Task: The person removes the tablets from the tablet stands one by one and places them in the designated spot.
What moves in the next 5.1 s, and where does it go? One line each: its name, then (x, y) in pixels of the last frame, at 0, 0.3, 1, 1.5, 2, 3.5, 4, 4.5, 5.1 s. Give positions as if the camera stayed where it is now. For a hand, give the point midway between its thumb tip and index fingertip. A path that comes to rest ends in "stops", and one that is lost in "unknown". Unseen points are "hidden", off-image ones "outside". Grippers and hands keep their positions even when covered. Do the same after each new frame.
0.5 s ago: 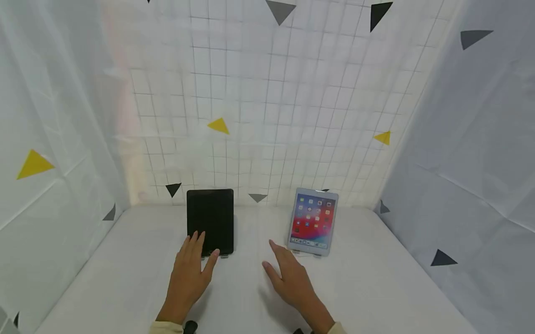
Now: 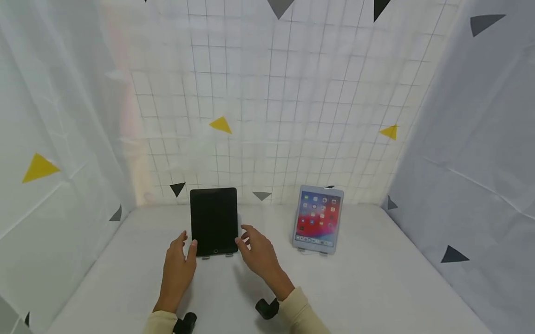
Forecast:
black tablet: (214, 222) (214, 222) (213, 221) (214, 221) (221, 222) (227, 295) (223, 298) (223, 292) (223, 292)
left hand: (196, 237) (195, 226) (196, 228) (198, 225) (204, 224) (209, 281) (207, 277) unknown
right hand: (244, 233) (242, 238) (243, 238) (243, 235) (251, 228) (255, 280) (254, 284) (263, 268) (328, 238)

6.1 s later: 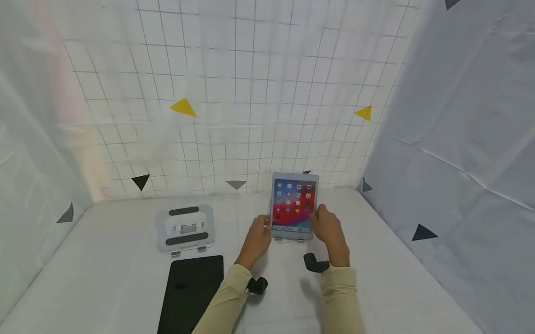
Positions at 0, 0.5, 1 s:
white tablet with colorful screen: (293, 206) (293, 208) (278, 215)
left hand: (275, 221) (274, 219) (262, 212)
right hand: (319, 216) (319, 214) (308, 221)

